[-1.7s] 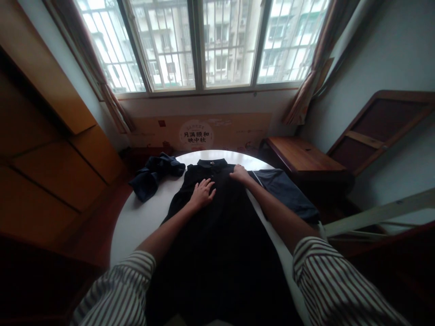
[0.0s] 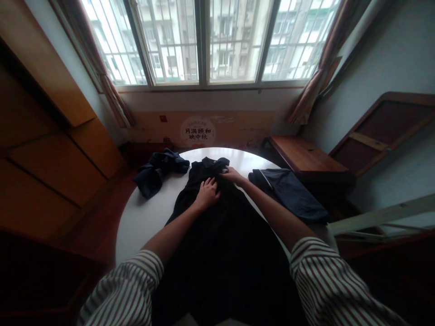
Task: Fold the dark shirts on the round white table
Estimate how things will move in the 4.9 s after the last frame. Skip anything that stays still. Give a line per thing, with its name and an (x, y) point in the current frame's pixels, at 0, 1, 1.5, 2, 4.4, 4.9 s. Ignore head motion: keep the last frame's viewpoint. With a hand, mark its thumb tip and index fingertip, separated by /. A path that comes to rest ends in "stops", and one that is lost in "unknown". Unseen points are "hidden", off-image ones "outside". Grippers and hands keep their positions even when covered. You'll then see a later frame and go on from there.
left hand: (220, 190)/(219, 182) (221, 189)/(220, 182) (207, 172)/(202, 167) (203, 161)/(201, 162) (196, 219)/(195, 204) (191, 184)/(199, 175)
right hand: (218, 175)/(218, 171) (269, 159)/(269, 155) (237, 165)/(241, 166) (232, 163)/(233, 159) (279, 169)/(283, 163) (272, 168)/(275, 158)

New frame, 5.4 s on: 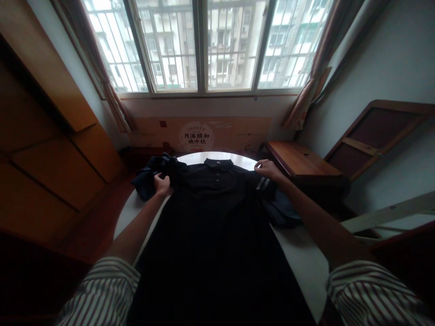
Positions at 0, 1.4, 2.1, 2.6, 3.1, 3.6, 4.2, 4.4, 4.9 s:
right hand: (256, 170)/(253, 169) (222, 169)/(230, 167) (219, 239)/(217, 225) (270, 323)/outside (269, 182)/(278, 181) (250, 182)/(246, 171) (245, 197)/(238, 187) (260, 182)/(255, 174) (237, 202)/(230, 198)

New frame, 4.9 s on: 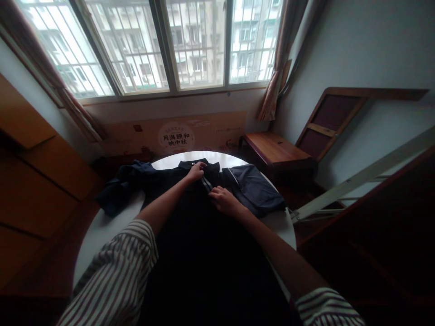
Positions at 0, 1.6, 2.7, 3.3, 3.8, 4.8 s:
left hand: (204, 172)/(207, 167) (227, 192)/(220, 172) (232, 194)/(226, 178) (228, 202)/(238, 187) (210, 226)/(222, 222) (152, 243)/(158, 230)
right hand: (214, 200)/(207, 197) (209, 165)/(211, 166) (220, 157)/(219, 154) (229, 182)/(224, 170) (230, 180)/(228, 178) (215, 174)/(219, 176)

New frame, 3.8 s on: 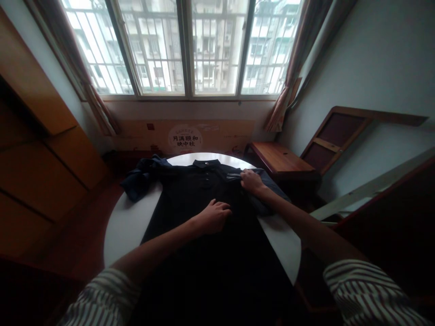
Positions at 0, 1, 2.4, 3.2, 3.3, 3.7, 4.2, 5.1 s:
left hand: (223, 218)/(234, 217) (169, 228)/(174, 218) (155, 177)/(150, 171) outside/(165, 306) outside/(159, 313) (123, 308)/(143, 307) (148, 235)/(152, 232) (180, 175)/(178, 167)
right hand: (242, 181)/(239, 179) (228, 174)/(231, 176) (198, 218)/(192, 206) unknown

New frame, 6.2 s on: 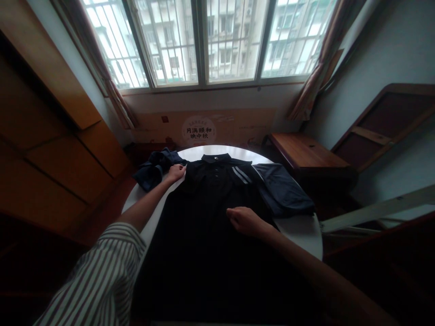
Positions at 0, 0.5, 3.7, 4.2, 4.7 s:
black polo shirt with striped sleeve: (215, 219) (214, 216) (211, 215) (212, 197) (213, 184)
left hand: (186, 167)/(186, 171) (181, 155)/(182, 157) (107, 287)/(115, 289) unknown
right hand: (233, 220)/(232, 222) (244, 162)/(248, 161) (324, 302)/(305, 294) unknown

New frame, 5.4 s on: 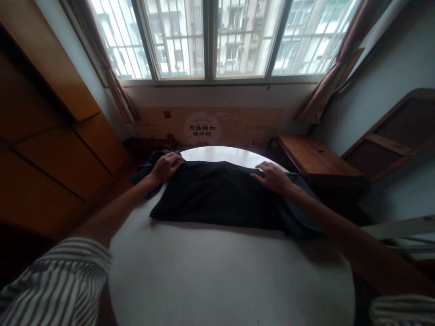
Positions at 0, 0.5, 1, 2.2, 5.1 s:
black polo shirt with striped sleeve: (216, 192) (217, 194) (209, 260) (212, 242) (197, 223)
left hand: (182, 165)/(182, 165) (158, 216)/(172, 215) (151, 283)/(166, 283) (199, 196)/(201, 190) (149, 210)/(151, 196)
right hand: (252, 178)/(253, 175) (266, 224)/(257, 224) (264, 308)/(244, 290) outside/(191, 280) (222, 169)/(227, 170)

